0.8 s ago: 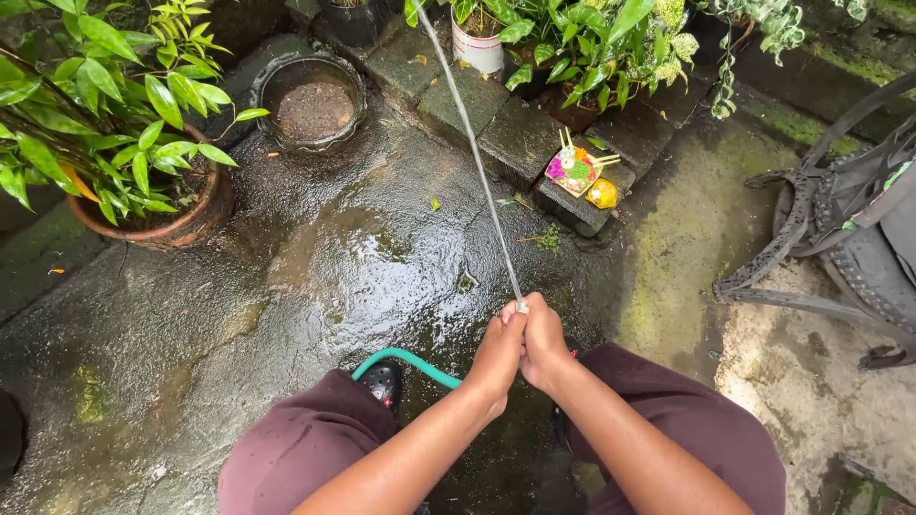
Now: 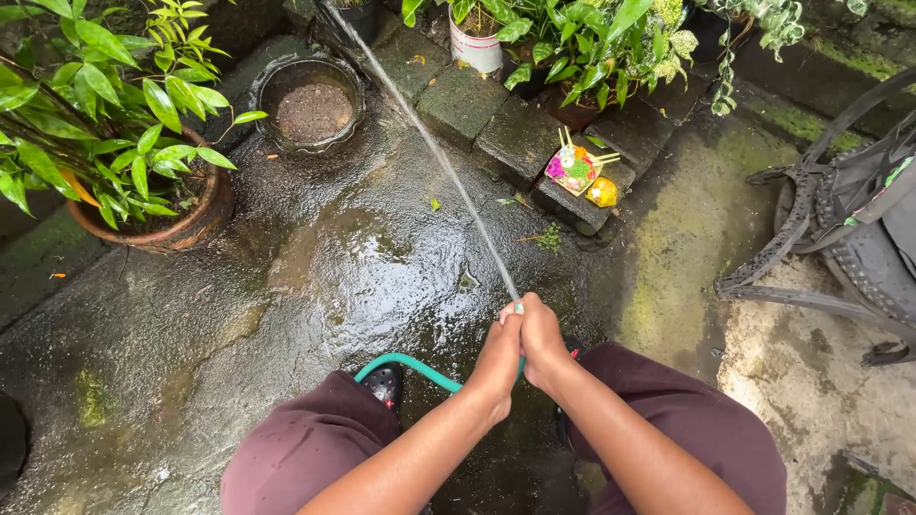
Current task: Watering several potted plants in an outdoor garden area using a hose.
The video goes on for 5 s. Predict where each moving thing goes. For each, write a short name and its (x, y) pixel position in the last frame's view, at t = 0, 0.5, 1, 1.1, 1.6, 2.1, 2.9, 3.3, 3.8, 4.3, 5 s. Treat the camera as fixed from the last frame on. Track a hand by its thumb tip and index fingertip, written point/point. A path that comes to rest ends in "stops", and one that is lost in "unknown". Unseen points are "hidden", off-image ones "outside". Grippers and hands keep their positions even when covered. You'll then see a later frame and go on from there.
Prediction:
left hand: (526, 308)/(530, 328) (528, 307)/(534, 321) (525, 306)/(535, 320) (524, 308)/(533, 324) (497, 334)/(512, 320) (488, 331)/(488, 310) (504, 320)/(504, 322) (515, 328)/(509, 311) (513, 341)/(509, 304) (510, 346)/(509, 305) (531, 320)/(530, 310)
right hand: (519, 304)/(501, 323) (518, 304)/(501, 322) (516, 306)/(500, 325) (517, 306)/(500, 324) (499, 320)/(491, 348) (495, 312)/(485, 341) (511, 300)/(502, 322) (522, 300)/(510, 323) (530, 306)/(519, 328) (530, 312)/(518, 331) (523, 310)/(518, 319)

